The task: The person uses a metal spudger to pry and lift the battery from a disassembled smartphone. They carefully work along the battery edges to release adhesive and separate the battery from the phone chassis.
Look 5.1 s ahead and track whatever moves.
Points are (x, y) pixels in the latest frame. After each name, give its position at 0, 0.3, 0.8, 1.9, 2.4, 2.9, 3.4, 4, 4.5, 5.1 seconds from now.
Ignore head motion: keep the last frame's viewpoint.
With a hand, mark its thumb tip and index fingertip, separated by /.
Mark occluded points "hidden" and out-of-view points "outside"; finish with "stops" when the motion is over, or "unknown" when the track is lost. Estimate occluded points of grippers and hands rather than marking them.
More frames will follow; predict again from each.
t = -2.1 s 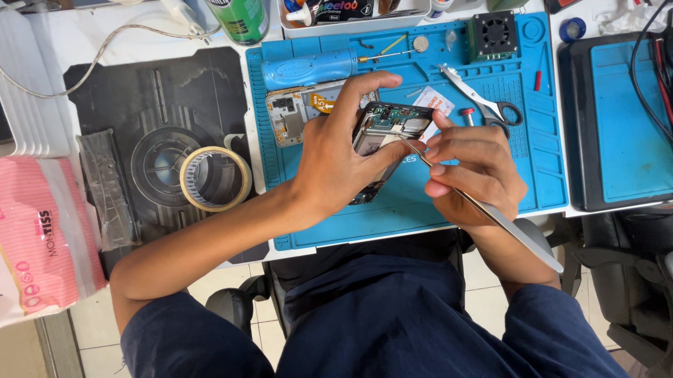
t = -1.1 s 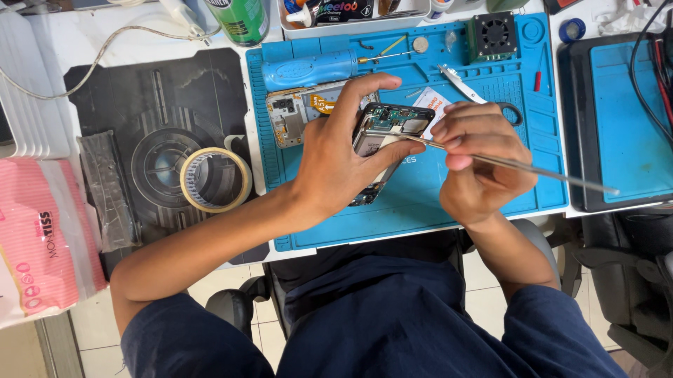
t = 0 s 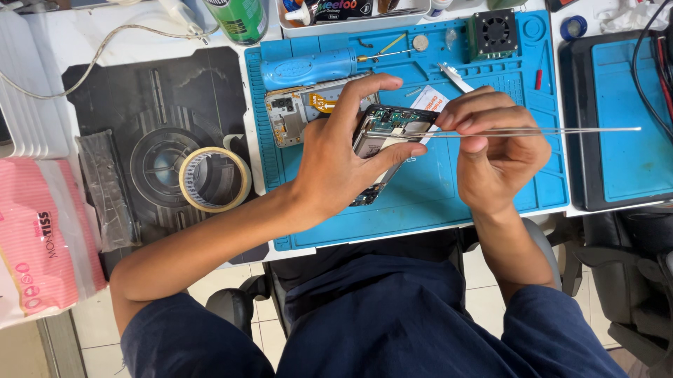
long metal tweezers: (522, 131) (521, 119) (510, 111) (517, 143) (519, 133) (506, 110) (500, 118) (500, 124) (497, 178) (491, 184)
left hand: (421, 152)/(391, 81) (421, 153)/(392, 83) (422, 152)/(393, 82) (420, 151)/(389, 80) (420, 152)/(390, 81) (420, 151)/(390, 81) (420, 149)/(389, 80) (418, 147)/(387, 80) (412, 143)/(387, 78) (407, 143)/(385, 78)
right hand: (468, 144)/(466, 127) (471, 129)/(469, 121) (476, 116)/(469, 114) (452, 144)/(459, 128) (456, 131)/(458, 124) (461, 113)/(455, 117) (465, 120)/(460, 122) (473, 127)/(467, 119) (427, 164)/(449, 145) (420, 171)/(440, 151)

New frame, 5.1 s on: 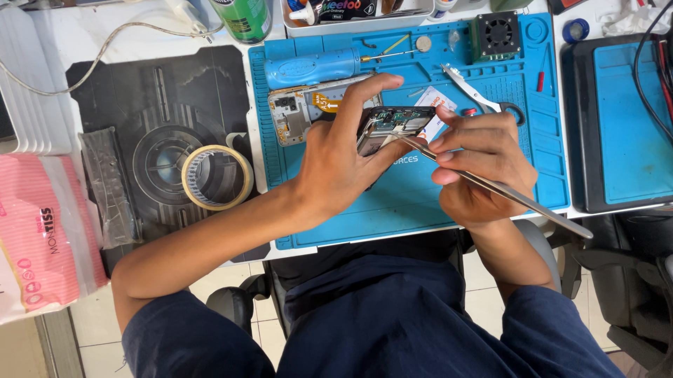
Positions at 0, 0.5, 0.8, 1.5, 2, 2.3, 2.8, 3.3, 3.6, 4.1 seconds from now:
long metal tweezers: (496, 187) (494, 188) (490, 191) (503, 167) (505, 170) (491, 186) (473, 203) (505, 208) (554, 143) (479, 140)
left hand: (411, 144)/(389, 78) (413, 144)/(389, 79) (413, 143)/(389, 78) (414, 144)/(390, 77) (415, 144)/(388, 76) (411, 139)/(389, 75) (413, 142)/(388, 77) (416, 142)/(387, 76) (423, 151)/(391, 76) (426, 158)/(393, 75)
right hand: (424, 173)/(444, 152) (423, 173)/(443, 153) (413, 173)/(436, 152) (440, 147)/(450, 141) (450, 160)/(455, 140) (428, 176)/(444, 150) (407, 179)/(426, 164) (431, 179)/(450, 160) (514, 133)/(503, 129) (422, 141)/(437, 123)

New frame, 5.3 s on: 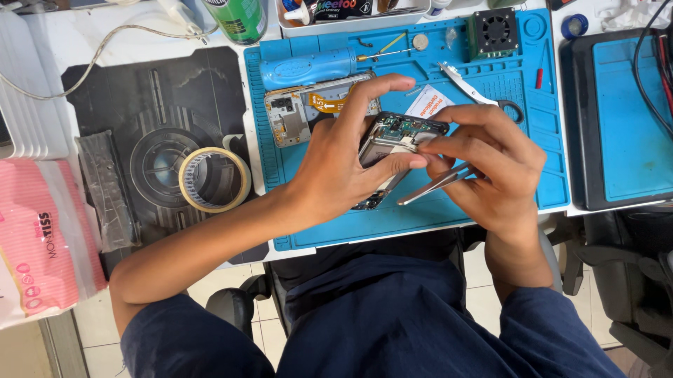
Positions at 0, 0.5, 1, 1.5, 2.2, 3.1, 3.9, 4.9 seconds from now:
opened smartphone with exposed battery: (391, 155) (394, 155) (396, 156) (397, 155) (404, 111) (428, 113) (360, 113) (372, 109)
long metal tweezers: (447, 180) (453, 176) (470, 164) (505, 171) (559, 184) (588, 60) (516, 179) (513, 187)
left hand: (425, 164)/(403, 80) (423, 168)/(407, 83) (421, 167)/(405, 84) (419, 151)/(405, 77) (379, 113)/(373, 41) (401, 149)/(402, 94) (352, 143)/(315, 89) (359, 138)/(329, 87)
right hand: (427, 154)/(429, 139) (421, 153)/(431, 136) (427, 148)/(453, 117) (461, 145)/(473, 121) (546, 161)/(535, 144) (551, 33)/(556, 3) (453, 201)/(459, 170) (446, 201)/(457, 176)

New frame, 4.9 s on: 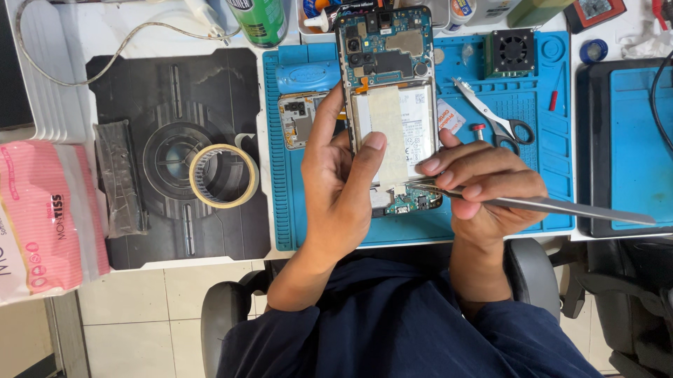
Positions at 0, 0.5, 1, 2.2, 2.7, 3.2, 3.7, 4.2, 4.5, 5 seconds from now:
opened smartphone with exposed battery: (391, 111) (387, 111) (388, 111) (375, 109) (377, 108) (378, 108) (384, 108) stops
long metal tweezers: (529, 203) (525, 195) (520, 207) (492, 254) (503, 247) (535, 205) (528, 195) (527, 194) (527, 193) (529, 187)
left hand: (376, 139)/(350, 85) (375, 138)/(348, 80) (375, 139)/(348, 82) (370, 143)/(333, 91) (385, 178)/(331, 94) (385, 186)/(331, 95) (386, 188)/(335, 97) stops
right hand: (460, 211)/(471, 186) (455, 205)/(467, 181) (446, 208)/(457, 190) (427, 223)/(444, 209) (432, 226)/(451, 209) (469, 207)/(483, 184) (459, 197)/(471, 180) (457, 198)/(471, 181) (458, 198)/(471, 182) (466, 200)/(474, 179)

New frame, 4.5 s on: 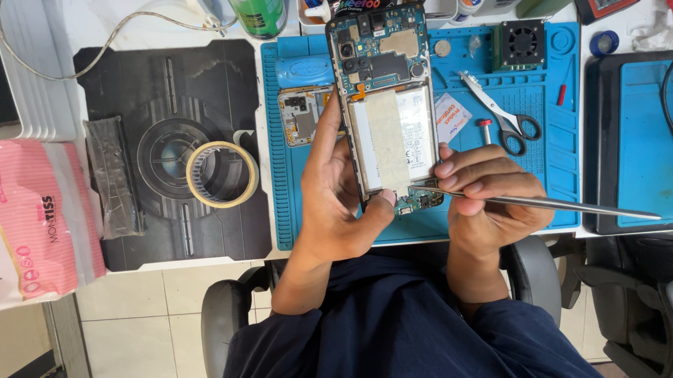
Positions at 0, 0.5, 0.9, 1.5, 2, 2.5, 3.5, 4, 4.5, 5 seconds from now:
long metal tweezers: (534, 202) (535, 195) (532, 202) (531, 202) (532, 206) (526, 211) (522, 218) (527, 211) (528, 205) (524, 205)
right hand: (462, 206)/(475, 187) (470, 207)/(479, 184) (466, 212)/(478, 189) (462, 209)/(475, 190) (465, 213)/(475, 191) (458, 217)/(470, 194) (454, 222)/(465, 202) (463, 219)/(474, 200) (454, 208)/(466, 190) (455, 209)/(467, 192)

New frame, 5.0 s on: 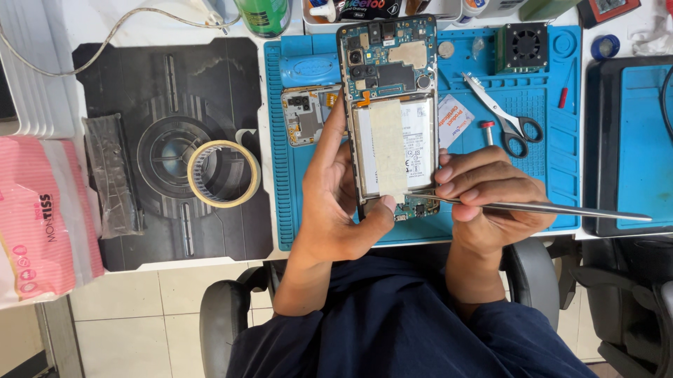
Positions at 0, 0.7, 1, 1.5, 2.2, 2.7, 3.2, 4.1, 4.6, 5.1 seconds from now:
long metal tweezers: (528, 207) (527, 207) (534, 203) (535, 204) (537, 208) (542, 218) (533, 254) (543, 239) (546, 228) (546, 215)
right hand: (458, 210)/(470, 193) (453, 208)/(468, 192) (465, 208)/(475, 191) (463, 204)/(474, 189) (458, 205)/(473, 190) (454, 208)/(472, 196) (436, 229)/(457, 209) (451, 228)/(471, 209) (449, 217)/(470, 203) (452, 212)/(471, 199)

